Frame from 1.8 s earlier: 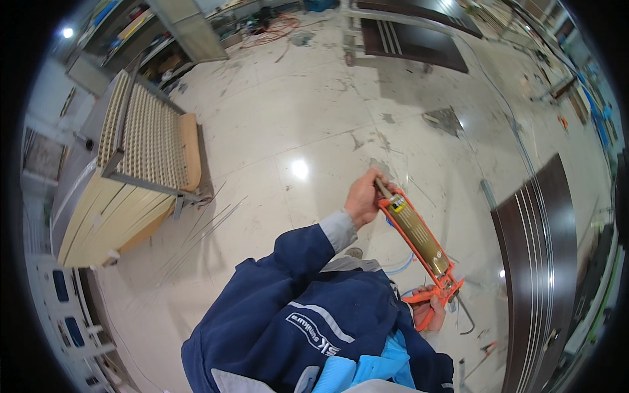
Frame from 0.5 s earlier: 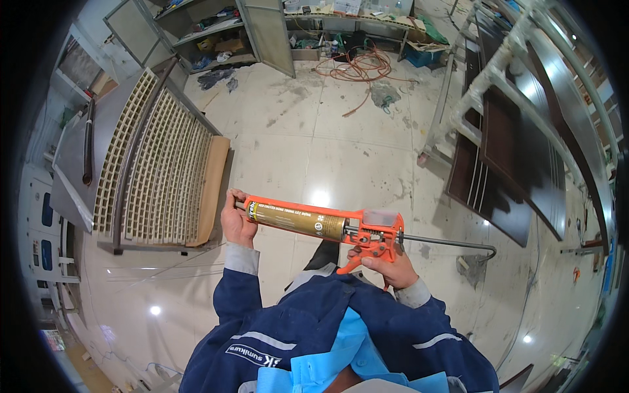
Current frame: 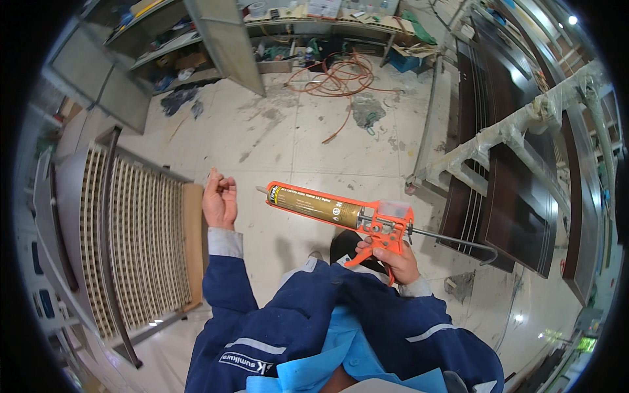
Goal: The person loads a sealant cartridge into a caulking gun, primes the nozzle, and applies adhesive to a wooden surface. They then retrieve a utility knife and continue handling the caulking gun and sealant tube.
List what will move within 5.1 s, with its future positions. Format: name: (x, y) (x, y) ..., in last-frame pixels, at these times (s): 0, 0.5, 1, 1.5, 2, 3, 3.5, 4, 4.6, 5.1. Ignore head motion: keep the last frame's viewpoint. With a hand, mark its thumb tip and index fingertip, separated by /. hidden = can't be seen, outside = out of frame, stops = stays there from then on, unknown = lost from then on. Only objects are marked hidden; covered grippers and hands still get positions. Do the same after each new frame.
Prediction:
orange caulking gun with gold sealant cartridge: (349, 214) (367, 81) (371, 29) outside (400, 4) outside (369, 4) outside (362, 20) (352, 14)
left hand: (215, 176)/(214, 168) (251, 104)/(254, 107) (358, 8)/(357, 9) (388, 3)/outside (402, 8)/(402, 7) (372, 0)/outside (376, 5)/(370, 5) outside (369, 19)/(364, 21) (351, 13)/(342, 14)
right hand: (377, 252)/(370, 237) (381, 97)/(377, 96) (401, 54)/(390, 56) (396, 26)/(392, 29) (411, 1)/(407, 2) (423, 62)/(426, 68) (409, 46)/(412, 52) (388, 17)/(389, 19) (373, 22)/(372, 23) (367, 22)/(367, 24)

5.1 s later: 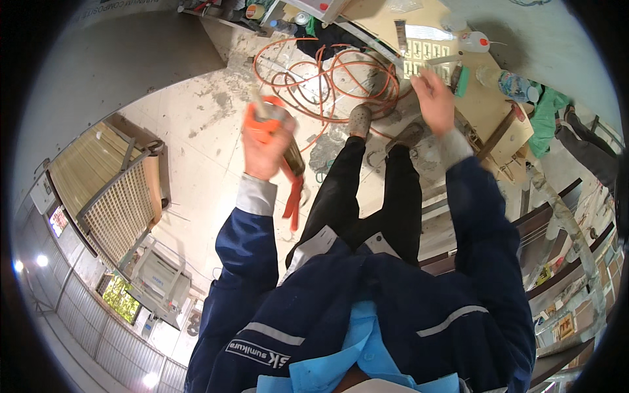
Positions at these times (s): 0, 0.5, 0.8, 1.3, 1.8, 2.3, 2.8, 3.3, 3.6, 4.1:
orange caulking gun with gold sealant cartridge: (282, 147) (289, 116) (306, 115) (325, 123) (323, 119) (326, 122) (327, 128) (329, 130) (336, 130) (335, 129)
left hand: (291, 127)/(271, 105) (175, 107)/(192, 83) (231, 106)/(246, 88) (263, 93)/(280, 89) (274, 100)/(286, 98) (277, 99)/(287, 97) (281, 99)/(291, 98) (284, 100)/(296, 99) (285, 101)/(300, 98) (291, 100)/(305, 100)
right hand: (415, 81)/(420, 73) (412, 159)/(410, 155) (363, 199)/(355, 162) (359, 206)/(350, 174) (333, 170)/(324, 158) (330, 171)/(331, 175) (328, 178)/(333, 181) (329, 183)/(331, 186) (336, 183)/(339, 188) (332, 188)/(336, 180)

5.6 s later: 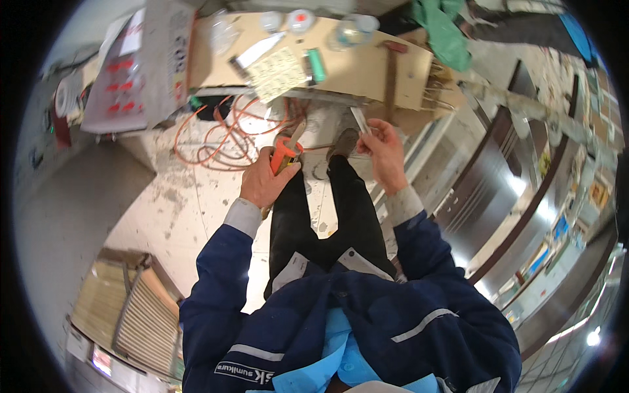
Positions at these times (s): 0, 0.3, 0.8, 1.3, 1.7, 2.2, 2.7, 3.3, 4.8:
orange caulking gun with gold sealant cartridge: (285, 160) (337, 150) (369, 141) (363, 149) (360, 154) (360, 151) (361, 149) (354, 146) (346, 133)
thin metal utility knife blade: (361, 121) (405, 136) (403, 115) (412, 106) (409, 110) (405, 103) (403, 103) (400, 100) hidden
left hand: (298, 165)/(277, 152) (356, 155)/(343, 131) (382, 141)/(369, 115) (386, 130)/(375, 108) (387, 129)/(374, 123) (387, 129)/(372, 126) (389, 128)/(372, 125) (389, 126)/(368, 121) (379, 125)/(358, 118)
right hand: (367, 132)/(367, 126) (404, 147)/(400, 144) (404, 123)/(399, 123) (413, 116)/(413, 116) (409, 115)/(413, 112) (405, 116)/(408, 112) (404, 117)/(407, 113) (401, 116)/(403, 112) (393, 121)/(392, 114)

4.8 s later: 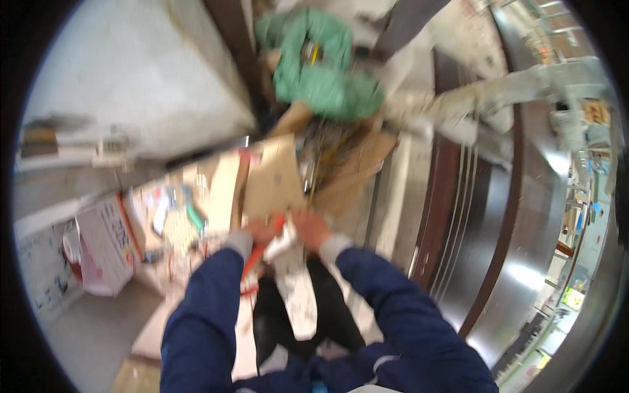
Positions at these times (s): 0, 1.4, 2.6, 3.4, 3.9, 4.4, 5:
orange caulking gun with gold sealant cartridge: (255, 255) (268, 260) (272, 262) (278, 268) (279, 267) (255, 284) (211, 308)
thin metal utility knife blade: hidden (296, 210) hidden (299, 210) (296, 204) (262, 200) (221, 196)
left hand: (281, 236)/(268, 233) (288, 241)/(275, 239) (291, 241)/(281, 240) (296, 244)/(287, 244) (294, 241)/(292, 240) (266, 274)/(258, 262) (220, 313)/(213, 296)
right hand: (298, 223)/(297, 216) (304, 215)/(304, 212) (307, 218)/(307, 213) (310, 217)/(312, 211) (307, 212)/(310, 211) (285, 231)/(284, 229) (297, 278)/(305, 279)

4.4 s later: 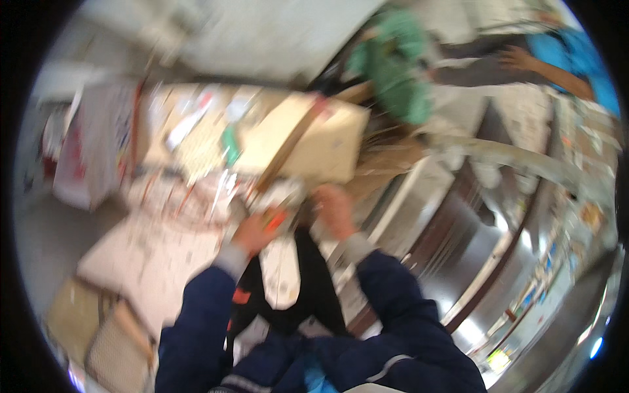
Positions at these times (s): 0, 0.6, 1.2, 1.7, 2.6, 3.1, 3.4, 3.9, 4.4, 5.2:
orange caulking gun with gold sealant cartridge: (260, 241) (207, 254) (175, 277) (157, 290) (151, 345) (152, 373) (138, 341) (115, 277) (88, 134) hidden
thin metal utility knife blade: (308, 157) (269, 135) (269, 135) (269, 135) hidden hidden hidden hidden hidden hidden
left hand: (278, 233)/(269, 218) (217, 263)/(213, 241) (221, 256)/(217, 217) (177, 297)/(155, 272) (145, 348)/(134, 334) (155, 386)/(145, 380) (196, 357)/(192, 353) (210, 356)/(211, 354) (146, 346)/(143, 339) (132, 360)/(132, 355)
right hand: (317, 196)/(315, 193) (305, 247)/(309, 250) (310, 302)/(306, 298) (298, 320)/(297, 319) (173, 354)/(152, 343) (160, 365)/(147, 359) (146, 346)/(134, 336) (126, 293)/(124, 275) (87, 156)/(103, 131) (105, 321)/(107, 319)

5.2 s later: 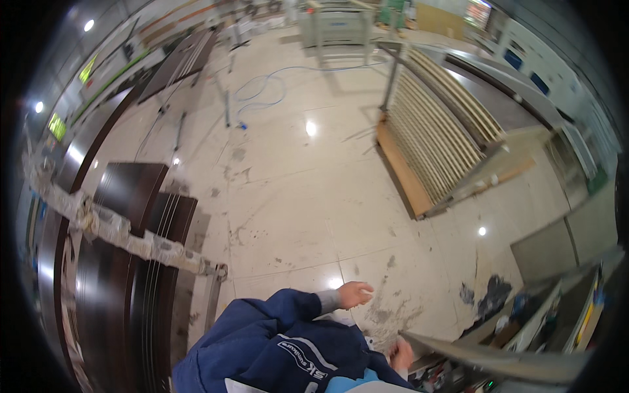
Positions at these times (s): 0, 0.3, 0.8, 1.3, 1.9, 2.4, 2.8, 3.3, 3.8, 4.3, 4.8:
left hand: (371, 297)/(373, 291) (357, 229)/(367, 235) (316, 138)/(324, 144) (294, 75)/(301, 80) (340, 36)/(343, 39) (367, 25)/(371, 27) (394, 24)/(397, 27) (405, 20)/(407, 23) (415, 18)/(417, 21) (426, 16)/(427, 18) (438, 16)/(440, 19)
right hand: (400, 342)/(398, 338) (360, 228)/(353, 230) (317, 133)/(317, 137) (297, 72)/(297, 77) (341, 37)/(342, 38) (367, 27)/(366, 28) (396, 25)/(394, 26) (406, 20)/(405, 21) (415, 18)/(415, 19) (427, 17)/(426, 18) (439, 17)/(438, 18)

